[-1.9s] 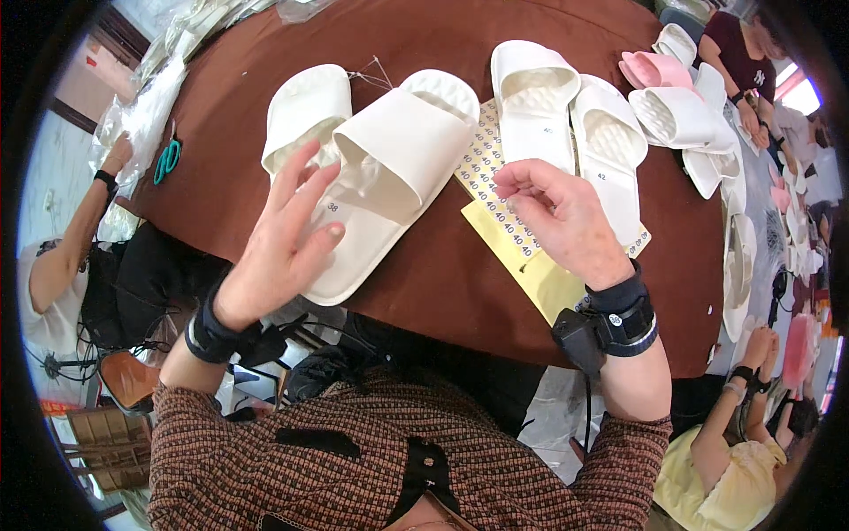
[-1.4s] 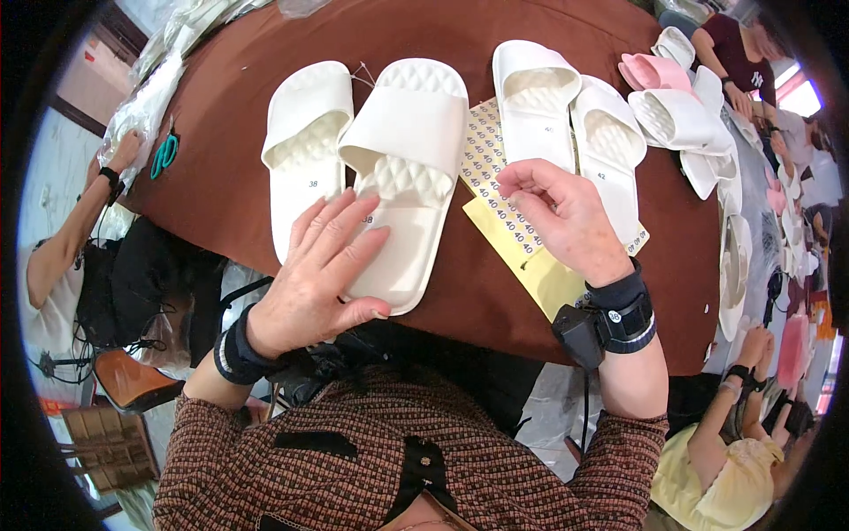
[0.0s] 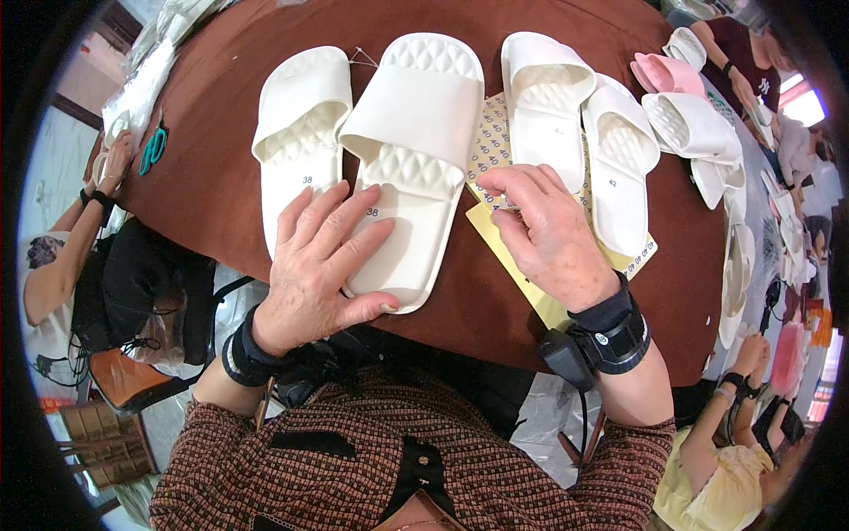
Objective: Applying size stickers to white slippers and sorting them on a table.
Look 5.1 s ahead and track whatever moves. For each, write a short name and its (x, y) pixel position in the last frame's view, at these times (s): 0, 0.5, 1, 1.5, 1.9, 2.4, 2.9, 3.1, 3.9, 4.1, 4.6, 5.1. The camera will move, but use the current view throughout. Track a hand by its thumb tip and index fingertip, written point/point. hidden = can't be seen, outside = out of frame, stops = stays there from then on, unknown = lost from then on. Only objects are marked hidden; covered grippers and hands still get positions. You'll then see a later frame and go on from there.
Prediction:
yellow sticker backing sheet: (544, 281) (544, 281) (544, 281) (544, 281) (544, 281) (544, 281) (544, 281) (544, 281) (544, 281) (544, 281) (577, 278) (568, 281)
right hand: (503, 214)/(488, 184) (500, 210)/(483, 180) (505, 201)/(493, 185) (576, 220)/(560, 203) (605, 288)/(599, 269) (625, 302)/(627, 278) (565, 339)/(563, 317) (562, 340)/(559, 319) (564, 331)/(564, 320) (565, 333)/(567, 319) (573, 347)/(581, 322) (587, 347)/(602, 314)

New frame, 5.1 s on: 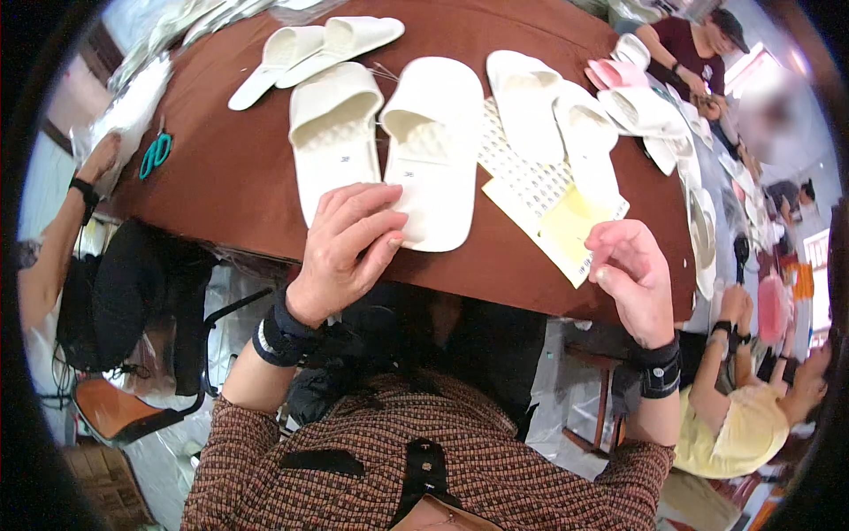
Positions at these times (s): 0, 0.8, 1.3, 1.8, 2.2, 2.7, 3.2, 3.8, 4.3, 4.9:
round size 40 sticker: (586, 248) (501, 196) (537, 218) (424, 288) (432, 267) (405, 255) (258, 220) (263, 219) stops
left hand: (394, 235)/(395, 214) (393, 251)/(397, 234) (392, 245)/(397, 227) (458, 242)/(470, 205) (456, 242)/(475, 208) (440, 236)/(457, 200) (304, 180)/(306, 160) (307, 184)/(309, 164) (309, 182)/(312, 165) unknown
right hand: (593, 273)/(598, 240) (532, 220)/(525, 183) (570, 236)/(565, 200) (480, 312)/(464, 265) (490, 299)/(478, 254) (499, 293)/(491, 250) (575, 291)/(580, 254) (562, 286)/(570, 245) (567, 288)/(573, 257) (572, 268)/(576, 259)

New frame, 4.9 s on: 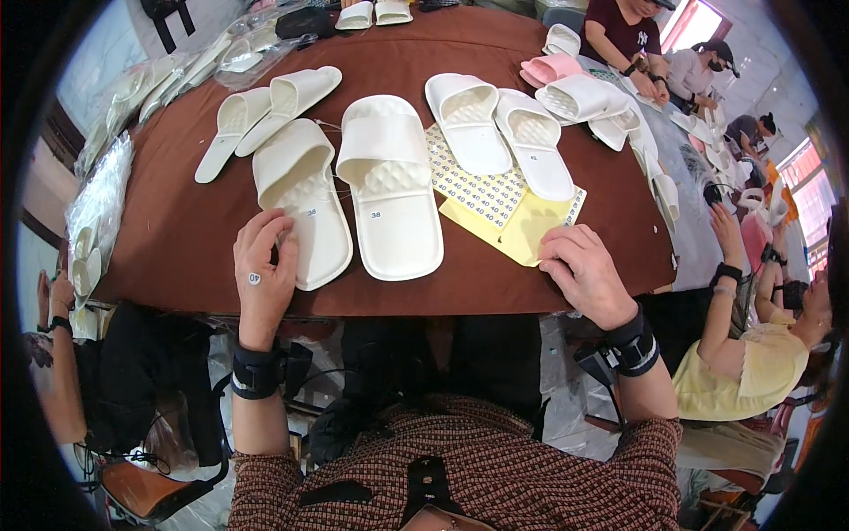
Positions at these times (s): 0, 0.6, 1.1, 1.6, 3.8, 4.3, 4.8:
tied pair of white slippers: (356, 191) (356, 191) (356, 191) (356, 191) (370, 195) (373, 183) (413, 124)
yellow sticker backing sheet: (525, 223) (514, 222) (508, 222) (501, 221) (486, 234) stops
round size 40 sticker: (255, 279) (256, 279) (256, 279) hidden (273, 286) (257, 279) (218, 286)
right hand: (547, 266)/(548, 257) (513, 264)/(516, 257) (496, 261)/(501, 255) (481, 262)/(486, 255) (389, 149)/(384, 115) (397, 136)/(409, 103) (472, 78)/(487, 51)

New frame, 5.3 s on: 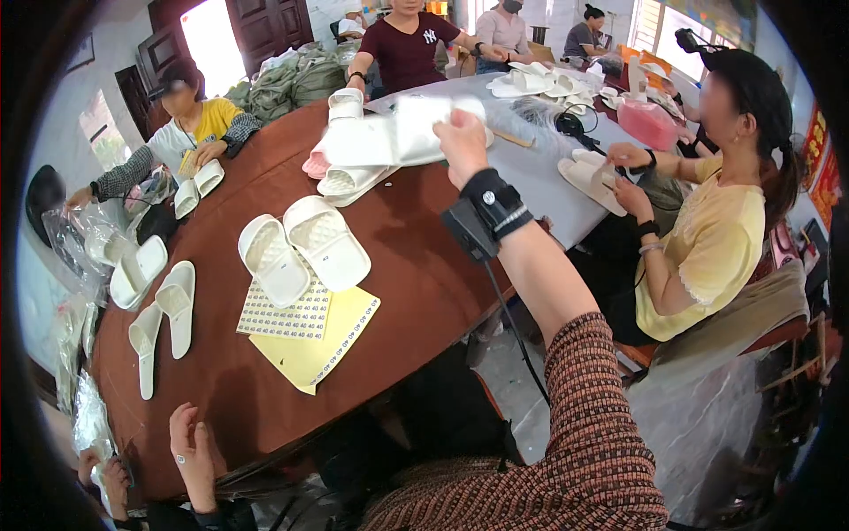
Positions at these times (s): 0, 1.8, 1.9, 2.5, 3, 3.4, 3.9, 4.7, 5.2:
tied pair of white slippers: (402, 135) (464, 139) (464, 139) (464, 139) (464, 139) (464, 139) (464, 139) hidden hidden
tied pair of cream-white slippers: (162, 323) (185, 306) (184, 309) (195, 300) (203, 350) (209, 421) (240, 396) (256, 388) (248, 388)
round size 40 sticker: (180, 459) hidden hidden hidden (162, 352) (158, 437) (179, 410) (260, 498) (262, 494)
left hand: (197, 428)/(192, 411) (173, 309)/(163, 301) (173, 311)/(163, 303) (180, 293)/(178, 300) (183, 347)/(184, 356) (184, 416)/(190, 425) (211, 382)/(215, 376) (275, 454)/(248, 431) (271, 453)/(249, 431)
right hand: (436, 123)/(448, 110) (334, 221)/(324, 211) (332, 221)/(323, 211) (335, 207)/(326, 206) (331, 206)/(324, 206) (326, 202)/(317, 201) (332, 200)/(327, 202) (306, 246)/(292, 243) (283, 359)/(252, 345)

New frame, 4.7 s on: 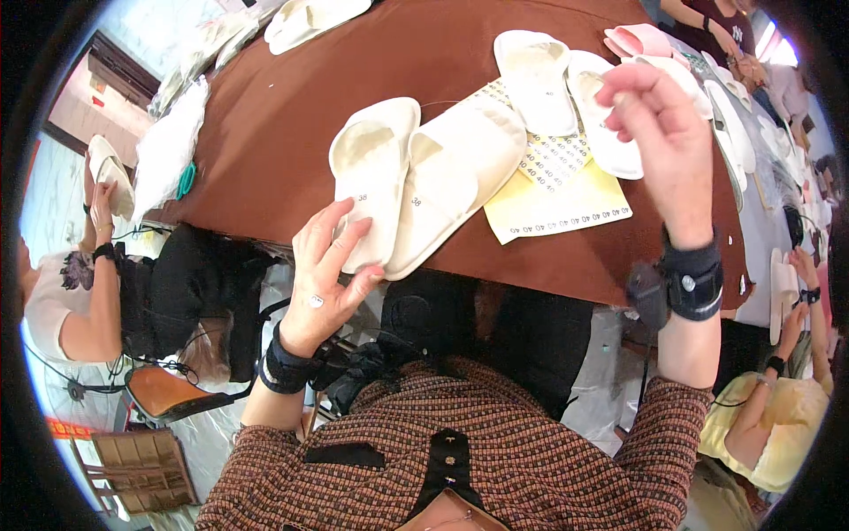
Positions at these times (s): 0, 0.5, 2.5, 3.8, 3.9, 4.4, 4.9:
tied pair of cream-white slippers: (414, 183) (409, 178) (419, 163) stops
round size 40 sticker: (316, 301) (321, 297) hidden hidden hidden hidden (385, 287)
right hand: (620, 98)/(604, 80) (481, 178)/(459, 137) (466, 170)/(445, 156) (471, 172)/(440, 156) stops

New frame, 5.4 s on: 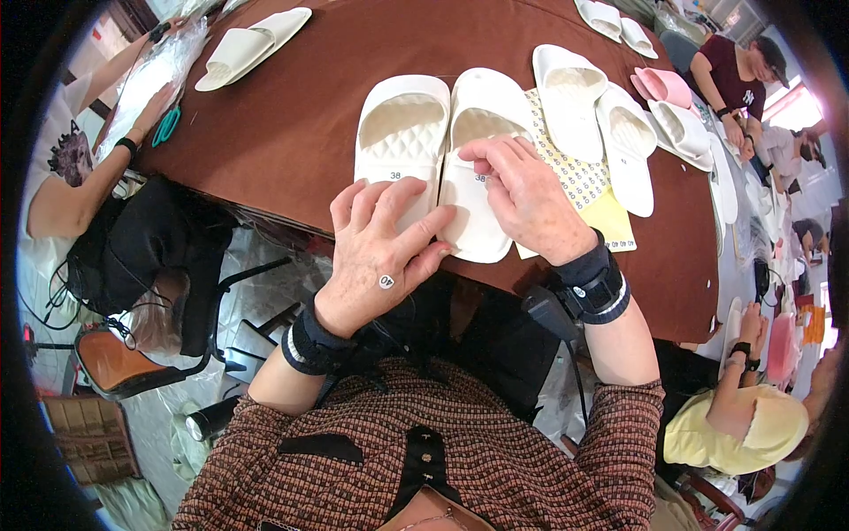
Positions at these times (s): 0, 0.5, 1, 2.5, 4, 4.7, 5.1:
right hand: (495, 180)/(471, 154) (495, 180)/(470, 157) (493, 183)/(471, 156) (486, 169)/(473, 150) (482, 168)/(471, 151) stops

